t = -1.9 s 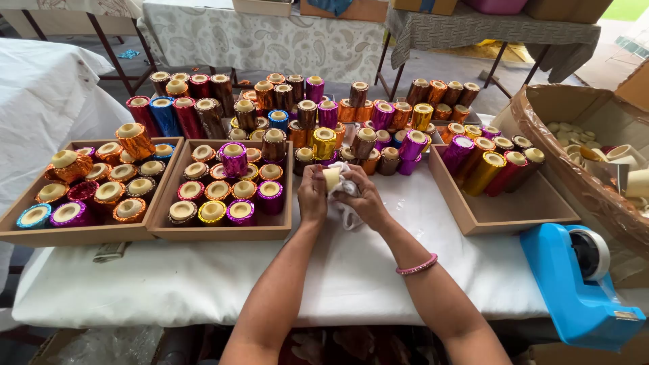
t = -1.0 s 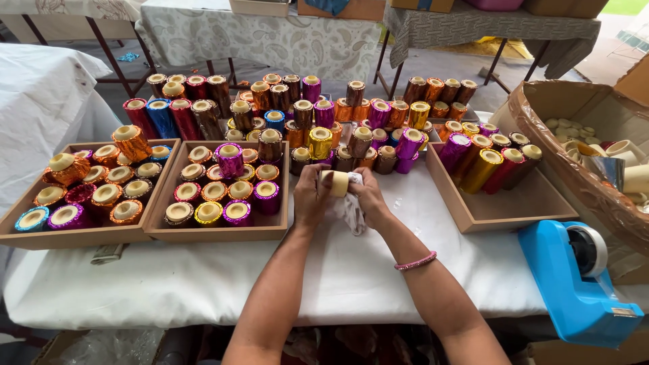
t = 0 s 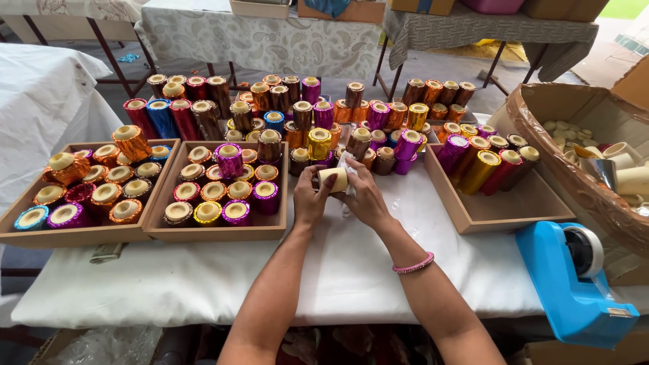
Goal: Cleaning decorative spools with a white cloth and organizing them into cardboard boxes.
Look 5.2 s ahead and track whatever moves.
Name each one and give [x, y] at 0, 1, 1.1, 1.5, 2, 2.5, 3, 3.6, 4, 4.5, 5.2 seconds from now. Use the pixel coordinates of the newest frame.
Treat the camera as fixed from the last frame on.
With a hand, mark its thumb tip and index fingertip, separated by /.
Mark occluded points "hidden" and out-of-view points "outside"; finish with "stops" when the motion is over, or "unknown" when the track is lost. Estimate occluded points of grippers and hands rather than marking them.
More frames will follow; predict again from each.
cream cylindrical spool: [333, 179] [343, 184] [348, 182] [336, 175] [347, 186] [336, 184] [336, 183] [319, 189] [326, 192] [340, 175] [327, 185]
white cloth: [348, 182] [351, 186] [357, 188] [350, 190] [359, 183] [340, 174] [354, 178] [332, 190] [335, 193] [351, 193] [336, 186]
left hand: [335, 175]/[323, 167] [349, 193]/[342, 182] [355, 197]/[345, 183] [334, 175]/[327, 172] [353, 199]/[340, 176] [345, 193]/[337, 177] [347, 189]/[324, 173] [311, 167]/[314, 179] [317, 171]/[324, 183] [345, 181]/[328, 166] [316, 167]/[328, 185]
right hand: [335, 194]/[340, 171] [352, 173]/[348, 162] [366, 165]/[354, 166] [354, 170]/[345, 172] [361, 167]/[352, 167] [334, 189]/[338, 170] [354, 169]/[355, 161] [339, 204]/[330, 189] [338, 198]/[324, 173] [357, 168]/[342, 168] [324, 202]/[333, 167]

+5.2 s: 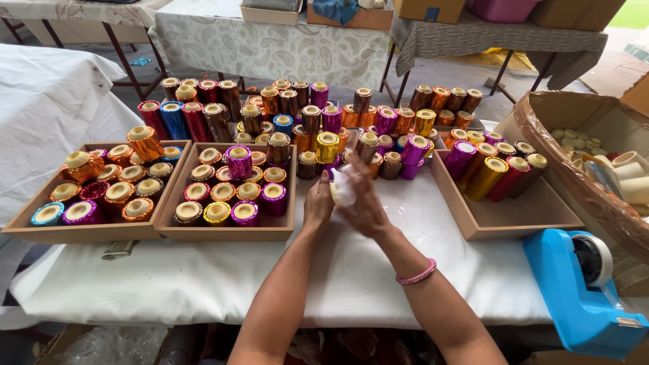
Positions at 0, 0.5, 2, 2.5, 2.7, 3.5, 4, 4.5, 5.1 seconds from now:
cream cylindrical spool: [335, 189] [352, 188] [348, 182] [337, 184] [339, 180] [352, 185] [336, 188] [362, 190] [334, 189]
white cloth: [344, 189] [360, 202] [355, 209] [353, 205] [352, 206] [360, 202] [347, 193] [365, 212] [352, 198]
left hand: [324, 171]/[336, 188] [358, 186]/[349, 178] [348, 181]/[338, 170] [319, 169]/[337, 180] [331, 174]/[330, 172] [356, 194]/[349, 170] [329, 172]/[339, 189] [359, 204]/[361, 187] [316, 174]/[334, 186]
right hand: [332, 205]/[342, 170] [364, 172]/[359, 179] [354, 179]/[352, 182] [337, 201]/[347, 179] [343, 194]/[352, 178] [368, 170]/[360, 169] [337, 201]/[339, 182] [378, 169]/[361, 175] [342, 199]/[344, 182]

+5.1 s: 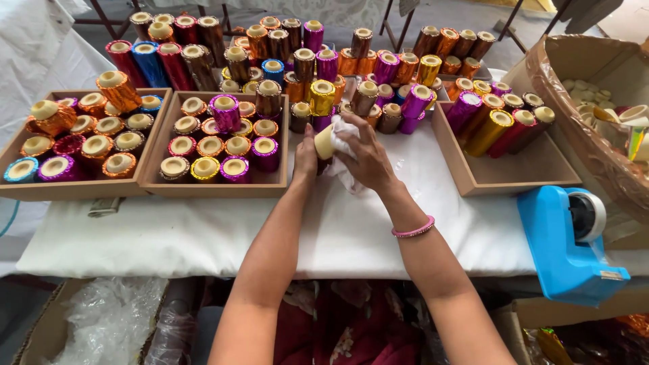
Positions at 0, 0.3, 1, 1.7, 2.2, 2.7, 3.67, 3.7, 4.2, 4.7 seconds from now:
cream cylindrical spool: [327, 143] [355, 142] [334, 134] [331, 139] [324, 130] [355, 136] [340, 141] [340, 140] [340, 137] [336, 143]
white cloth: [346, 152] [363, 165] [346, 156] [345, 145] [350, 141] [366, 165] [357, 160] [356, 160] [356, 168] [348, 151]
left hand: [307, 127]/[327, 139] [358, 152]/[348, 124] [325, 127]/[322, 127] [342, 151]/[331, 121] [335, 133]/[320, 116] [358, 151]/[352, 130] [344, 135]/[328, 128] [341, 131]/[329, 127] [335, 125]/[340, 126] [326, 124]/[337, 138]
right hand: [335, 153]/[337, 135] [369, 124]/[363, 131] [338, 138]/[344, 123] [338, 156]/[334, 134] [336, 146]/[347, 130] [374, 117]/[355, 125] [360, 128]/[357, 121] [358, 127]/[355, 118] [353, 137]/[352, 123] [345, 144]/[341, 132]

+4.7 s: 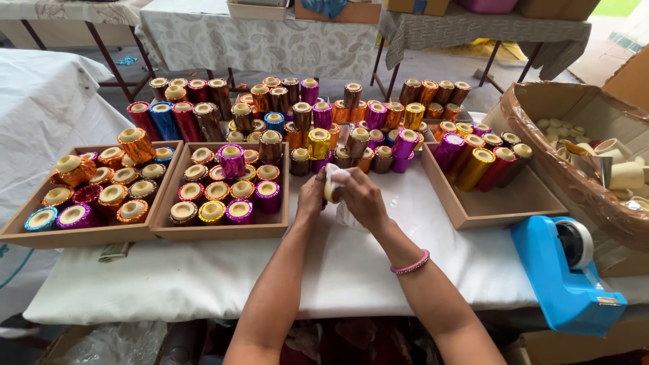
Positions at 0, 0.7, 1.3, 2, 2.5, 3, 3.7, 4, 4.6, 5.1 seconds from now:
cream cylindrical spool: [331, 187] [328, 191] [327, 199] [328, 200] [330, 199] [318, 200] [313, 208] [312, 206] [324, 193] [333, 182]
white cloth: [342, 194] [342, 197] [341, 217] [346, 223] [348, 223] [348, 216] [348, 224] [348, 224] [347, 218] [347, 192]
cardboard tray of mostly orange spools: [94, 194] [94, 194] [94, 194] [94, 194] [94, 194] [94, 194] [105, 190] [103, 184] [96, 193] [96, 193]
left hand: [321, 170]/[332, 182] [317, 170]/[327, 177] [322, 172]/[319, 180] [325, 173]/[315, 172] [324, 178]/[310, 173] [238, 199]/[203, 182] [79, 220]/[55, 229] [79, 212]/[38, 224] [321, 204]/[318, 195] [335, 178]/[328, 175]
right hand: [339, 188]/[334, 177] [336, 188]/[327, 181] [332, 196]/[325, 186] [335, 194]/[330, 185] [339, 193]/[333, 184] [340, 188]/[338, 180] [328, 200]/[323, 191] [329, 202]/[324, 192] [335, 195]/[336, 184] [345, 176]/[346, 164]

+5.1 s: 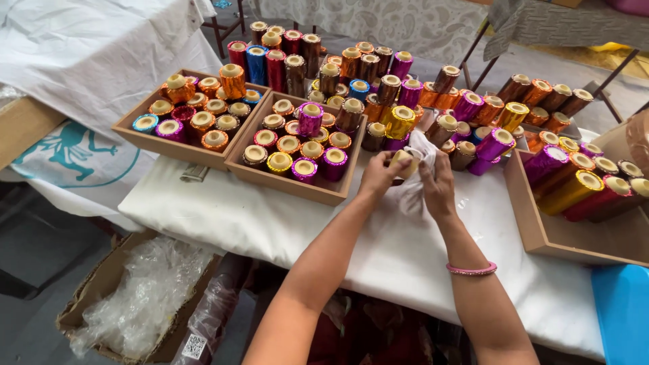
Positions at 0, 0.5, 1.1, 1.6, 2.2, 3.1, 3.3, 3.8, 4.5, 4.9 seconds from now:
white cloth: [418, 177] [412, 185] [406, 160] [416, 187] [410, 183] [419, 168] [411, 177] [405, 178] [416, 176] [417, 182]
left hand: [408, 160]/[401, 155] [412, 170]/[391, 151] [391, 143]/[401, 144] [411, 153]/[404, 152] [402, 150]/[401, 159] [387, 147]/[396, 166] [398, 152]/[399, 162] [394, 153]/[399, 172] [401, 149]/[403, 160] [405, 154]/[407, 151]
right hand: [422, 161]/[425, 148] [415, 162]/[420, 162] [410, 175]/[408, 150] [418, 168]/[413, 160] [420, 170]/[421, 155] [414, 177]/[418, 160] [418, 176]/[415, 161] [407, 179]/[401, 170] [421, 176]/[421, 159] [423, 176]/[423, 157]

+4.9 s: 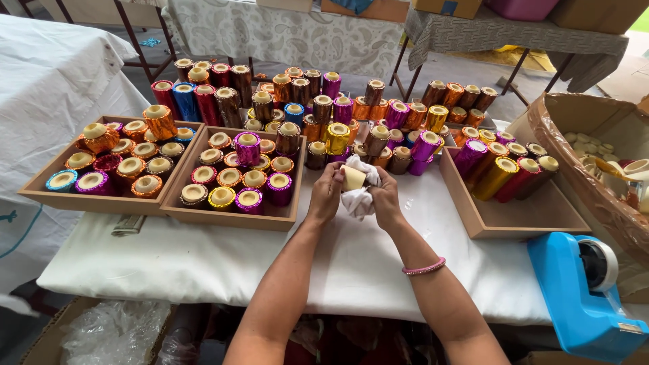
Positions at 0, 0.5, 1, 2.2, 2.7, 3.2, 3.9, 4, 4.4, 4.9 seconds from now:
white cloth: [360, 193] [359, 193] [358, 191] [356, 193] [356, 193] [368, 188] [361, 170] [362, 191] [364, 190] [365, 176]
left hand: [342, 169]/[345, 165] [344, 170]/[347, 167] [343, 168]/[341, 164] [340, 167]/[340, 178] [342, 170]/[341, 177] [353, 175]/[341, 158] [340, 166]/[344, 167] [353, 171]/[348, 166] [355, 191]/[347, 162] [354, 177]/[331, 156]
right hand: [364, 186]/[360, 168] [362, 183]/[360, 171] [353, 184]/[358, 166] [354, 192]/[354, 173] [358, 192]/[356, 175] [372, 171]/[363, 166] [350, 186]/[348, 164] [362, 174]/[360, 162] [354, 184]/[355, 169] [357, 178]/[369, 160]

